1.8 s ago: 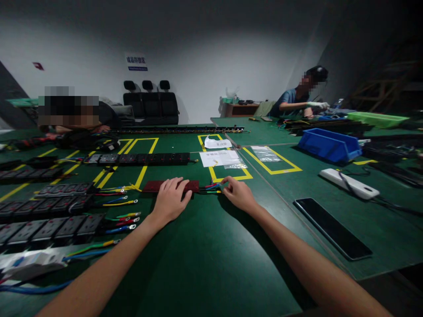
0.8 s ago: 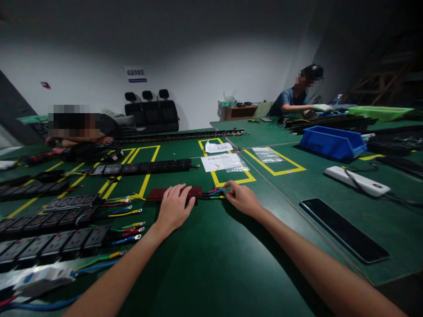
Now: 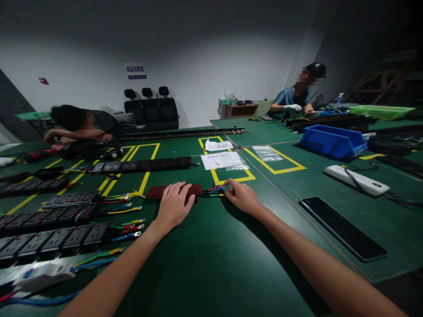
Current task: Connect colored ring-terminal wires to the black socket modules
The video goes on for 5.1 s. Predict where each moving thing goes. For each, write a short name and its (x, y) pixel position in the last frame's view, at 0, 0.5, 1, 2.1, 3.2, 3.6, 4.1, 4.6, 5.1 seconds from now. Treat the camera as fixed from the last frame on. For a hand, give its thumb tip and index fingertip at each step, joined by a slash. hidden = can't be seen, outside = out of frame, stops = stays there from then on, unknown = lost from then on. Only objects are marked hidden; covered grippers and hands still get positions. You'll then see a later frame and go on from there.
left hand: (194, 195)/(191, 185) (193, 195)/(191, 185) (194, 195)/(191, 185) (194, 195)/(191, 185) (186, 197)/(190, 195) (186, 198)/(189, 197) (187, 198)/(190, 195) (196, 199)/(200, 192) (196, 198)/(201, 192)

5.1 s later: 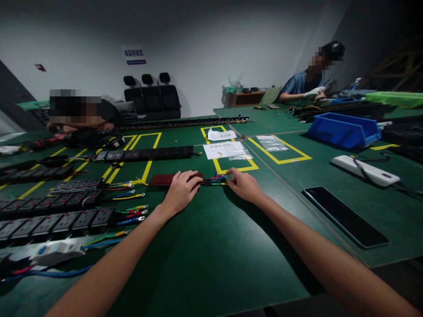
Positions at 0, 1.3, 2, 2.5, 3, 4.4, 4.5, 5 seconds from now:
left hand: (198, 187)/(202, 181) (198, 185)/(189, 172) stops
right hand: (230, 180)/(227, 177) (230, 181)/(227, 177) (230, 181)/(227, 176) (230, 181)/(227, 176) (230, 181)/(226, 177) (231, 179)/(227, 176) (232, 175)/(227, 175) (228, 168)/(225, 170)

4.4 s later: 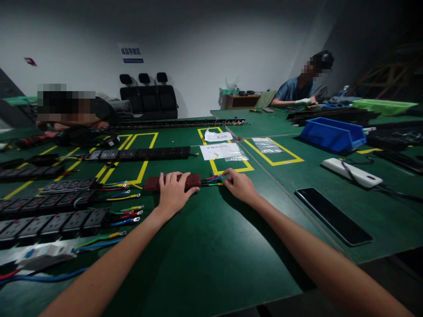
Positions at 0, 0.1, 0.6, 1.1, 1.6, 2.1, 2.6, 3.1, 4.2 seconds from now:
right hand: (227, 180)/(222, 177) (228, 175)/(223, 176) (224, 169)/(221, 171) (226, 169)/(222, 170) (224, 169)/(223, 170) stops

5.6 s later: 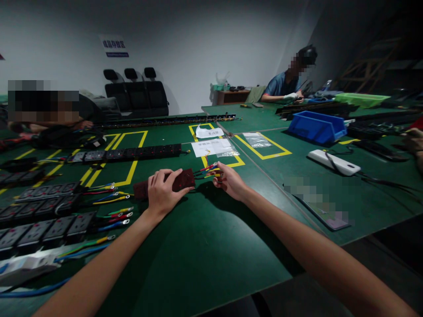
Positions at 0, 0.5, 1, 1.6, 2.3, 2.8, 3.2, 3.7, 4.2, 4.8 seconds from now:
left hand: (190, 186)/(180, 170) (191, 186)/(180, 170) (192, 187)/(181, 170) (194, 191)/(184, 172) (194, 192)/(186, 173) (195, 193)/(186, 174) (194, 191)/(185, 173) stops
right hand: (215, 162)/(213, 168) (215, 162)/(214, 168) (217, 163)/(214, 167) (217, 166)/(214, 166) (215, 169)/(219, 170) (211, 167)/(217, 177) (210, 174)/(216, 176) (213, 175)/(218, 170) (215, 179)/(212, 175) (217, 180)/(214, 176)

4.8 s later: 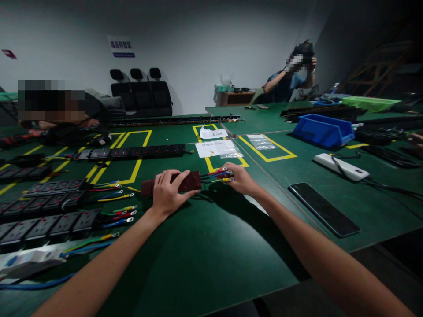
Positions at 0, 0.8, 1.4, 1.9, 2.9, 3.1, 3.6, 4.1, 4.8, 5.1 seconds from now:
right hand: (221, 181)/(218, 177) (215, 181)/(217, 172) (213, 178)/(214, 175) (216, 175)/(218, 177) (219, 177)/(220, 172) (218, 177)/(221, 173) (218, 177)/(221, 172) (220, 172)/(221, 168) (222, 174)/(225, 174) (227, 172)/(226, 172)

